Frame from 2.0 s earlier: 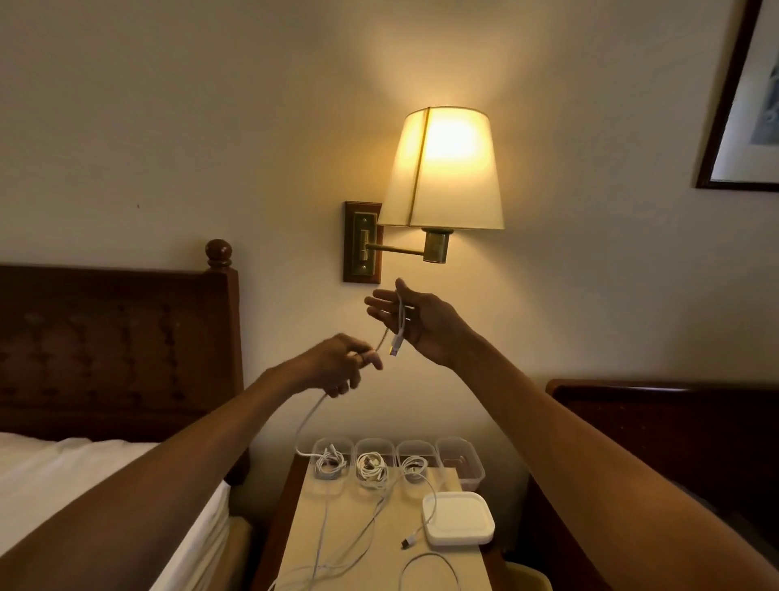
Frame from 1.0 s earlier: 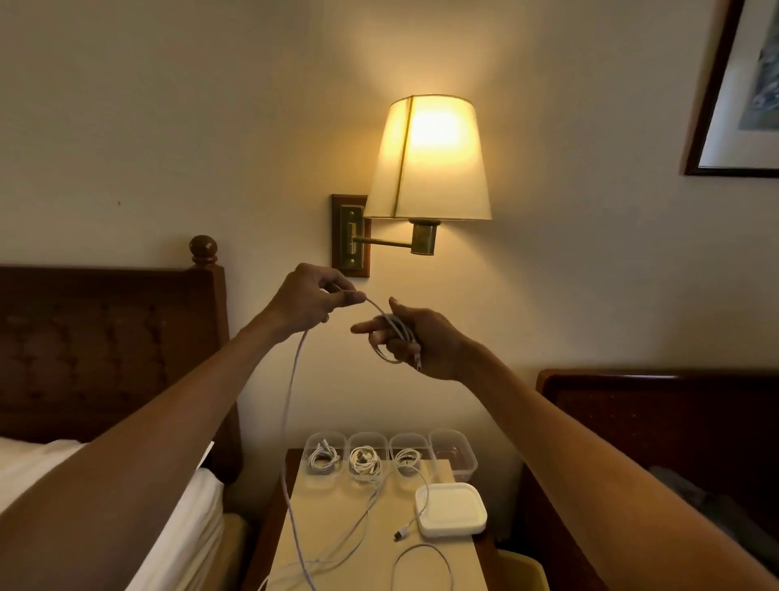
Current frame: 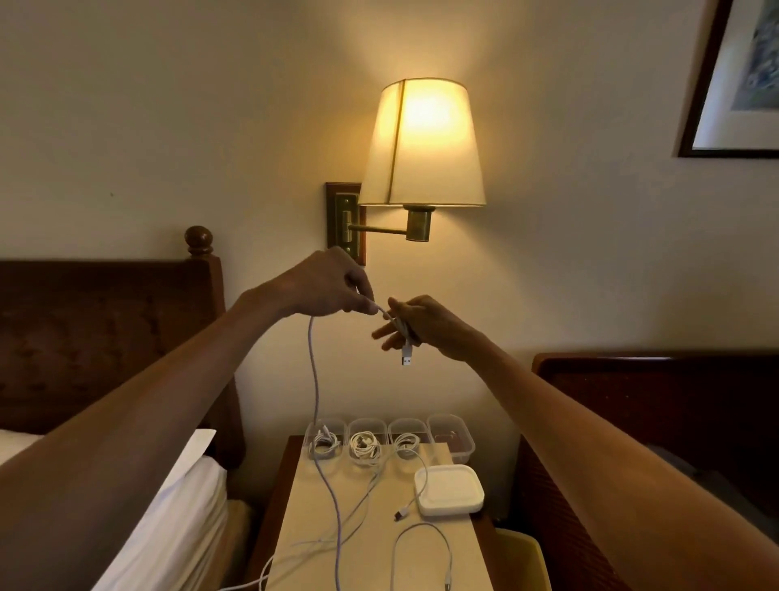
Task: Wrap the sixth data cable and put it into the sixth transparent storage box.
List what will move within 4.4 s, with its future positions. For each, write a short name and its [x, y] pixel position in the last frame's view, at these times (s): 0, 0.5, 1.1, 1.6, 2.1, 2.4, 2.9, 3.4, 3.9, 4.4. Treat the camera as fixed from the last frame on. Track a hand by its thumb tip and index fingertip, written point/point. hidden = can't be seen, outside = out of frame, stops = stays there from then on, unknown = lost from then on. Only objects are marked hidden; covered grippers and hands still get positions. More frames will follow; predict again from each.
white data cable: [389, 319] [390, 291] [403, 302] [393, 309] [405, 273] [407, 273] [395, 315] [378, 323] [381, 293] [383, 352]
left hand: [378, 305]/[374, 303] [347, 294]/[364, 297] [386, 320]/[392, 334] [367, 274]/[361, 278] [367, 323]/[377, 344] [386, 331]/[392, 350] [380, 324]/[382, 333] [338, 283]/[342, 284] [371, 357]/[376, 365] [351, 314]/[355, 322]
right hand: [391, 299]/[382, 326] [401, 259]/[378, 282] [406, 263]/[398, 285] [393, 278]/[374, 306] [414, 234]/[386, 248] [426, 245]/[400, 246] [390, 277]/[383, 293] [381, 285]/[372, 314] [384, 253]/[369, 267] [370, 334]/[370, 361]

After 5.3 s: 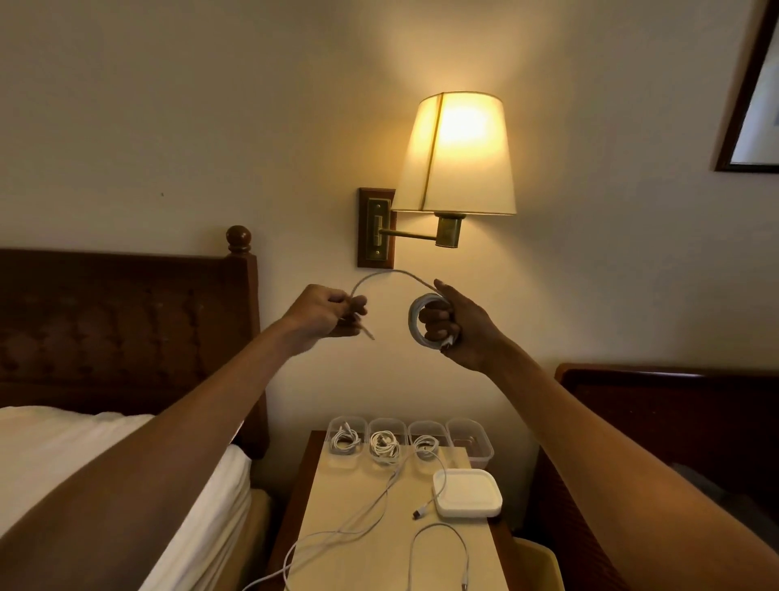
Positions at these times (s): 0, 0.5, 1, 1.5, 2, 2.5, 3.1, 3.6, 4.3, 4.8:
white data cable: [424, 316] [428, 315] [427, 323] [419, 318] [414, 324] [436, 310] [409, 296] [411, 306] [398, 320] [410, 312]
left hand: [358, 304]/[364, 310] [399, 303]/[407, 315] [403, 299]/[409, 311] [425, 299]/[414, 318] [420, 301]/[405, 305] [345, 310]/[359, 307] [363, 319]/[372, 316] [393, 307]/[403, 306] [393, 338]/[396, 332] [375, 358]/[384, 357]
right hand: [436, 286]/[439, 310] [438, 286]/[441, 312] [437, 290]/[442, 321] [431, 284]/[420, 311] [418, 284]/[407, 322] [456, 275]/[441, 295] [430, 259]/[411, 283] [434, 271]/[415, 293] [412, 285]/[398, 313] [422, 287]/[415, 303]

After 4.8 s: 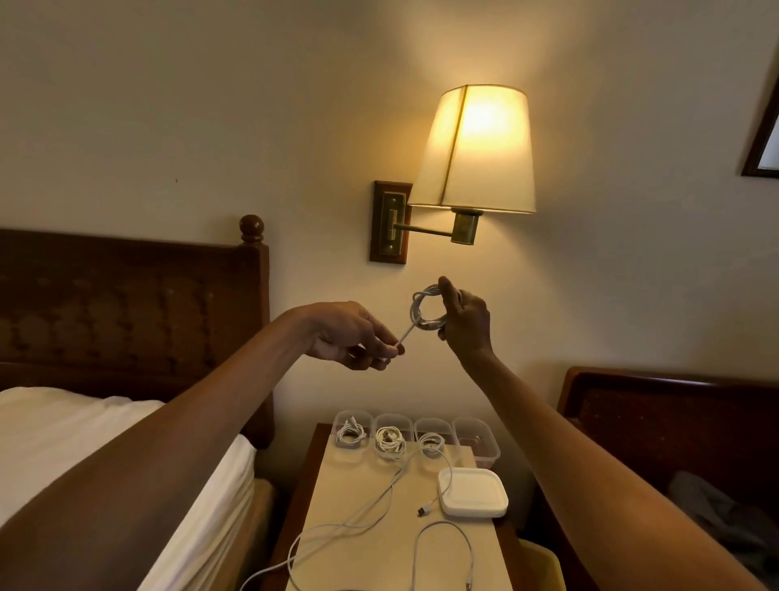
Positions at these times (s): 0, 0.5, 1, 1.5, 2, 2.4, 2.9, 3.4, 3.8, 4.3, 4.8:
white data cable: [427, 308] [413, 292] [412, 289] [409, 290] [404, 294] [393, 290] [386, 297] [393, 319] [433, 334] [470, 391] [449, 427]
left hand: [391, 354]/[399, 353] [399, 348]/[406, 348] [400, 319]/[402, 306] [396, 298]/[398, 295] [393, 300]/[393, 301] [393, 303]/[380, 291] [385, 314]/[384, 301] [385, 315]/[383, 325] [428, 339]/[421, 328] [425, 388]/[423, 381] [415, 427]/[418, 429]
right hand: [440, 283]/[432, 299] [436, 274]/[422, 283] [434, 282]/[416, 303] [423, 287]/[418, 299] [418, 288]/[419, 292] [418, 292]/[414, 284] [404, 303]/[403, 293] [416, 325]/[413, 318] [451, 333]/[448, 330] [484, 381]/[485, 379] [460, 420]/[459, 417]

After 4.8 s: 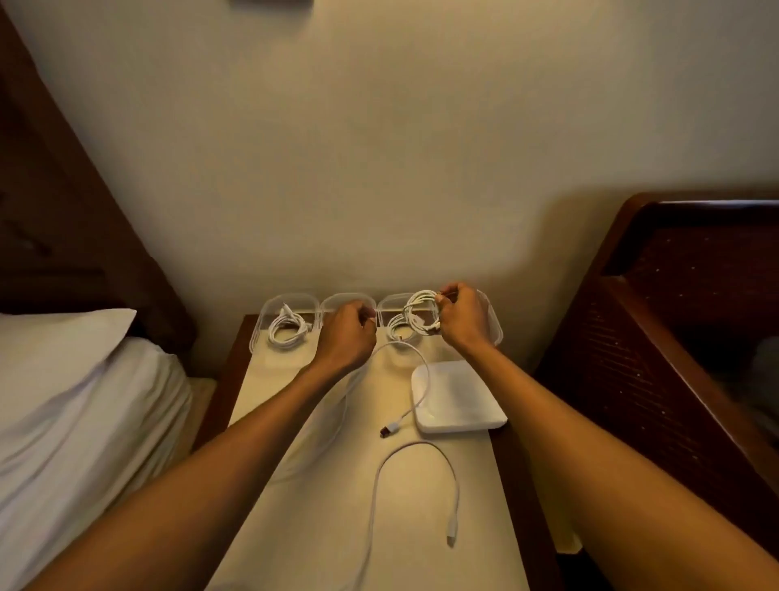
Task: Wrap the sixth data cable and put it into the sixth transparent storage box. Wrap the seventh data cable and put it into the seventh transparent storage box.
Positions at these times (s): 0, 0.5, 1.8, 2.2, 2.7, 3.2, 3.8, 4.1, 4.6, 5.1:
white data cable: [424, 312] [406, 334] [396, 360] stops
white data cable: [310, 429] [310, 429] [270, 241] outside [54, 73] [108, 53] outside outside [279, 81] outside
left hand: [370, 318]/[377, 319] [367, 324]/[376, 320] [289, 232]/[291, 235] outside unknown
right hand: [443, 298]/[441, 292] [420, 318]/[412, 321] [329, 230]/[345, 287] outside unknown

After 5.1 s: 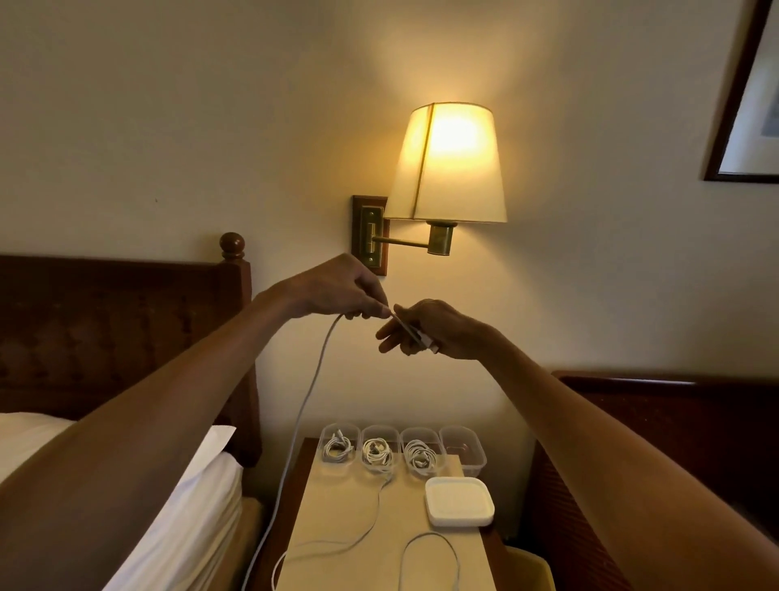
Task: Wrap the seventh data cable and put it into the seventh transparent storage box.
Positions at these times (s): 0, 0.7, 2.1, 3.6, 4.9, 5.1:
white data cable: [399, 322] [424, 281] [425, 284] [424, 307] [412, 335] [404, 323]
left hand: [389, 309]/[389, 310] [400, 328]/[410, 346] [400, 301]/[406, 322] [402, 272]/[399, 279] [386, 299]/[382, 297] [364, 289]/[371, 292]
right hand: [395, 307]/[381, 339] [430, 246]/[401, 252] [428, 247]/[396, 259] [425, 272]/[395, 300] [405, 304]/[397, 342] [405, 285]/[400, 319]

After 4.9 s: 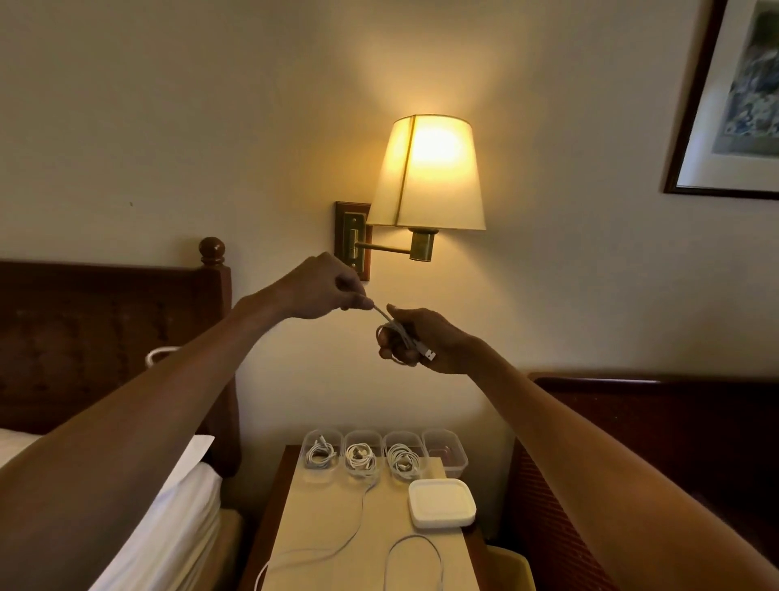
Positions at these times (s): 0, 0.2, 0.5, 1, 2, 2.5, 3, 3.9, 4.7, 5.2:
white data cable: [397, 339] [389, 327] [404, 297] [412, 326] [398, 306] [402, 325] [387, 346] [389, 325] [391, 318] [393, 336]
left hand: [372, 303]/[367, 302] [349, 294]/[356, 297] [356, 326]/[365, 341] [398, 336]/[400, 349] [357, 340]/[366, 338] [380, 351]/[386, 358] [368, 303]/[379, 305] [374, 296]/[375, 291] [395, 318]/[382, 306] [368, 351]/[386, 312]
right hand: [390, 308]/[382, 345] [390, 290]/[385, 323] [403, 261]/[381, 277] [404, 293]/[394, 322] [403, 272]/[394, 289] [396, 290]/[377, 319] [391, 294]/[381, 341] [400, 270]/[380, 317] [398, 276]/[395, 316] [402, 292]/[397, 330]

